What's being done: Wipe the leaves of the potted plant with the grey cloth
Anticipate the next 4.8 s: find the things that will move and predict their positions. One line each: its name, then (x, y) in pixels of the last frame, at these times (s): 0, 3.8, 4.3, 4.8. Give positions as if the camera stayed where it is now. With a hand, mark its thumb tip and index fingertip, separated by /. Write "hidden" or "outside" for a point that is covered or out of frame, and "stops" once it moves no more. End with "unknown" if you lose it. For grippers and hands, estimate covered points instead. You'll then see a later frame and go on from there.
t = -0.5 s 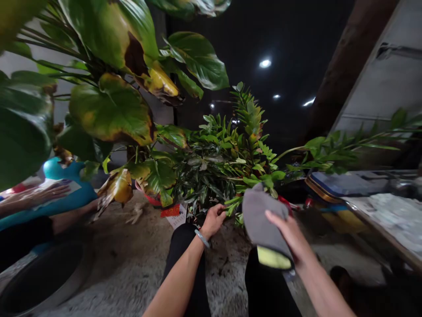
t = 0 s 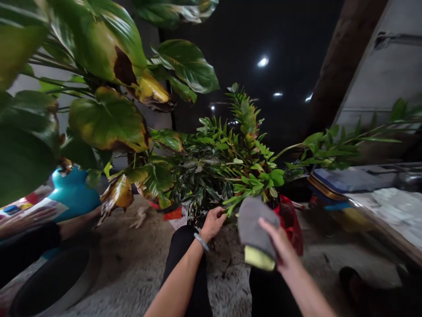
grey cloth with yellow underside: hidden (187, 218) (185, 197) (210, 207)

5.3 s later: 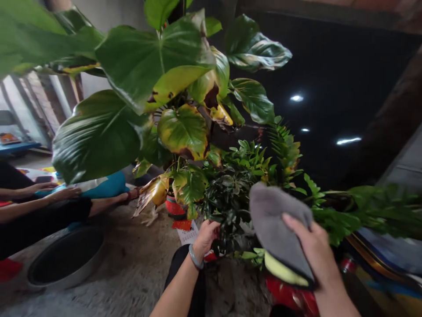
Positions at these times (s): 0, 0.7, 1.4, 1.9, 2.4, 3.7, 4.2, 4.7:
grey cloth with yellow underside: (280, 234) (284, 211) (248, 267) (244, 281) (254, 280) hidden (320, 292) (306, 256)
right hand: (279, 213)/(279, 214) (282, 210)/(281, 209) (252, 250)/(246, 240) (249, 263)/(242, 252) (253, 255)/(249, 251) unknown

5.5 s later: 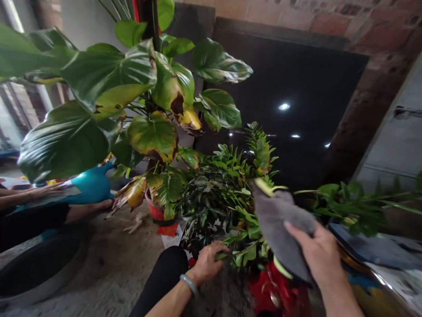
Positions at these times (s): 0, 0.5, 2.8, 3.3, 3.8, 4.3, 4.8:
grey cloth with yellow underside: (282, 231) (286, 261) outside (204, 286) (196, 251) (189, 217) (179, 250)
left hand: (217, 264)/(230, 254) (218, 263)/(230, 255) (205, 252)/(208, 239) (183, 305)/(198, 282) unknown
right hand: (284, 222)/(283, 217) (288, 246)/(285, 242) outside/(223, 307) (216, 289)/(217, 272) (256, 273)/(255, 270) (243, 233)/(242, 237) (246, 243)/(244, 242)

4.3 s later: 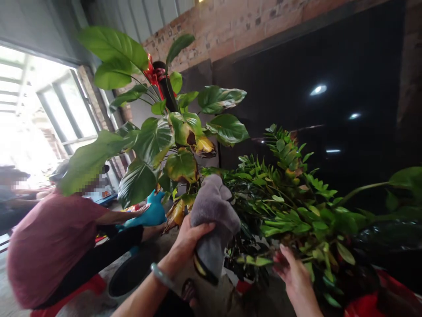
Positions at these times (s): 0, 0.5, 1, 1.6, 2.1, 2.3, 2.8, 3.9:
grey cloth with yellow underside: (213, 225) (214, 257) (227, 272) (225, 281) (235, 279) (218, 269) (240, 259) (240, 260)
left hand: (214, 222)/(210, 215) (215, 245)/(211, 243) (226, 272)/(226, 264) (226, 281)/(227, 272) (235, 275)/(235, 264) (218, 264)/(219, 255) (238, 267)/(238, 250) (235, 271)/(237, 252)
right hand: (279, 244)/(283, 250) (286, 256)/(286, 256) (292, 260)/(291, 258) (294, 262)/(294, 258) (292, 262)/(291, 260) (297, 263)/(296, 262) (296, 263)/(296, 262) (295, 270)/(297, 273)

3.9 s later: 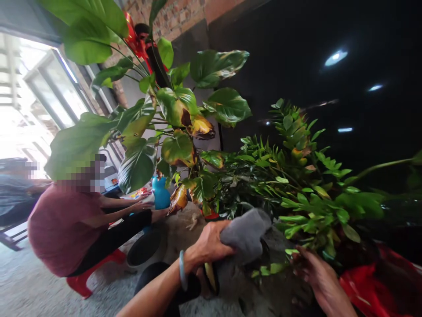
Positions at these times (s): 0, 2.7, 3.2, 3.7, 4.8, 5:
grey cloth with yellow underside: (241, 240) (224, 247) (212, 253) (225, 257) (232, 256) (234, 253)
left hand: (235, 250)/(238, 232) (217, 252)/(220, 238) (210, 246)/(211, 242) (221, 258)/(222, 248) (234, 259)/(231, 253) unknown

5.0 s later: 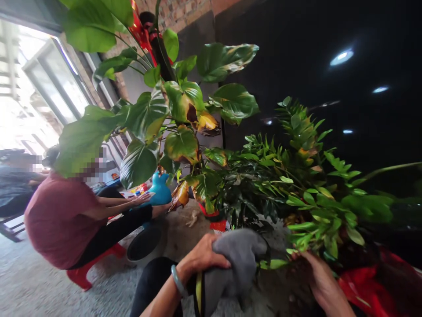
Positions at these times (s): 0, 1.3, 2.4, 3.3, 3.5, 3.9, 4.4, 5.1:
grey cloth with yellow underside: (236, 251) (248, 230) (248, 233) (217, 212) (225, 237) (222, 214) (214, 208) (236, 237)
right hand: (295, 248)/(299, 249) (291, 245)/(296, 249) (289, 247)/(294, 250) (287, 246)/(293, 249) (283, 245)/(289, 248) stops

